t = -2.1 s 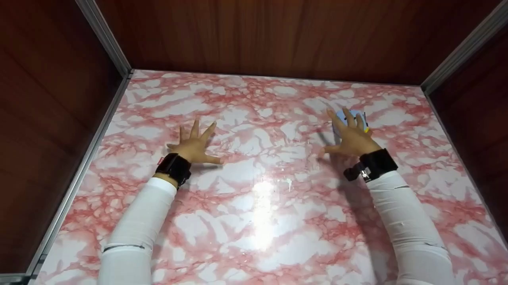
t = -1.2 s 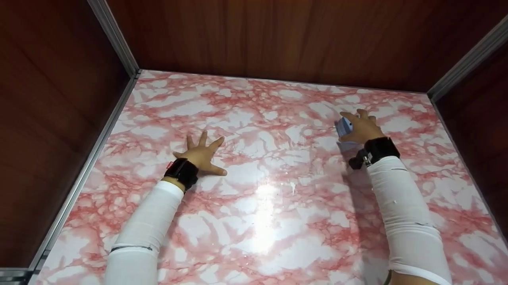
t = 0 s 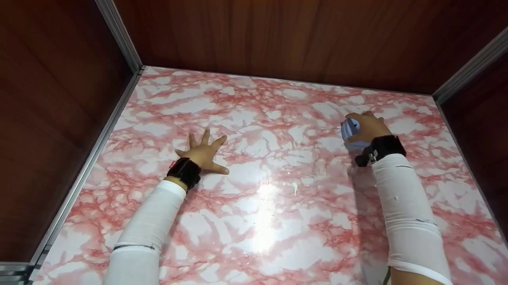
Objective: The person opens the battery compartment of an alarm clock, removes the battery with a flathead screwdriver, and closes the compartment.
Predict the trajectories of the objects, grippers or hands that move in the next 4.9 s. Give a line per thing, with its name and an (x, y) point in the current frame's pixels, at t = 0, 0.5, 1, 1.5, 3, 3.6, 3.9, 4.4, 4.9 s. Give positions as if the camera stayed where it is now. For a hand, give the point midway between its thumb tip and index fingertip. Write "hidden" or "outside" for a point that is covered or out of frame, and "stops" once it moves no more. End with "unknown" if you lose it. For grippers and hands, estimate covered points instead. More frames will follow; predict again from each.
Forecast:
light blue alarm clock: (356, 131) (356, 131) (347, 130) (331, 133) (285, 142) (279, 145) stops
right hand: (349, 127) (349, 126) (340, 123) (323, 127) (279, 135) (272, 138) stops

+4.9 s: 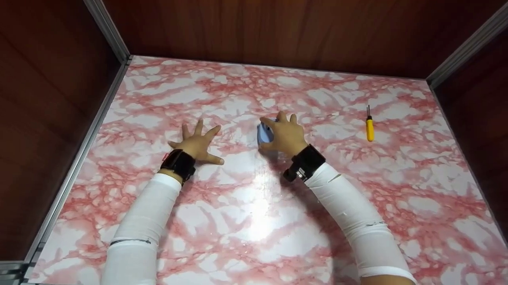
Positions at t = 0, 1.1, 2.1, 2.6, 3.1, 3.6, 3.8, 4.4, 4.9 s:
left hand: (226, 142) (261, 120) (275, 127) stops
right hand: (264, 130) (276, 115) (278, 124) (278, 125) (278, 124) (278, 123) (279, 122) stops

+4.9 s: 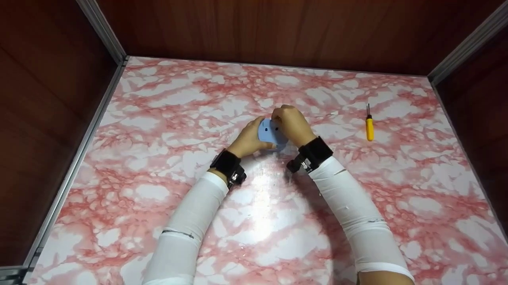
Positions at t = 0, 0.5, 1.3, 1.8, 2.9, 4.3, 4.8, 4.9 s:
light blue battery cover: (271, 123) (271, 123) (276, 122) (290, 120) (314, 117) (326, 111) (332, 110) (332, 110)
right hand: (277, 119) (278, 118) (283, 116) (300, 115) (329, 115) (333, 106) stops

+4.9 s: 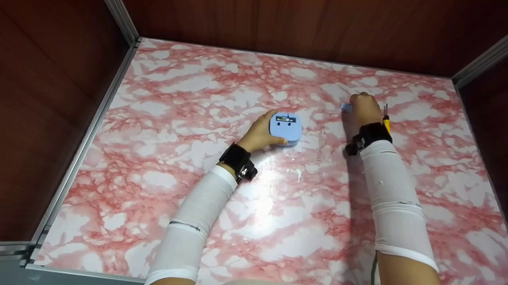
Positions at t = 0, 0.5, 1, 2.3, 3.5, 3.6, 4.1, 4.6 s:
right hand: (352, 107) (353, 107) (352, 106) (378, 108) (389, 124) (389, 124) (389, 126) (395, 117)

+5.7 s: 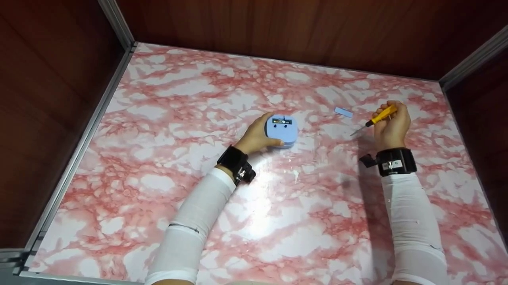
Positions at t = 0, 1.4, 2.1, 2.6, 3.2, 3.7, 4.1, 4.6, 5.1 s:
yellow-handled screwdriver: (375, 120) (338, 121) (330, 115) (321, 114) (314, 113) (310, 112) (307, 113) (306, 112) (300, 111)
right hand: (394, 99) (370, 100) (360, 95) (350, 94) (340, 95) (334, 95) (330, 96) (326, 97) (314, 96)

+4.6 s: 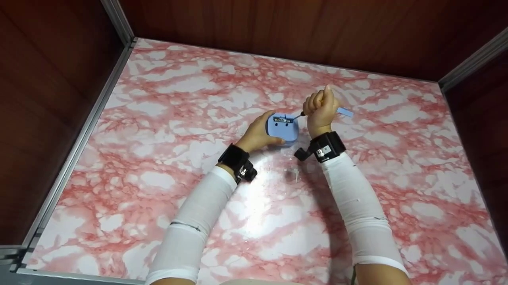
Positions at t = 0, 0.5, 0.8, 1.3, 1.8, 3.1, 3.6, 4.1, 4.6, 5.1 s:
right hand: (328, 96) (316, 95) (312, 90) (318, 85) (323, 84) (327, 86) (336, 89) (328, 92) (314, 81) (321, 81)

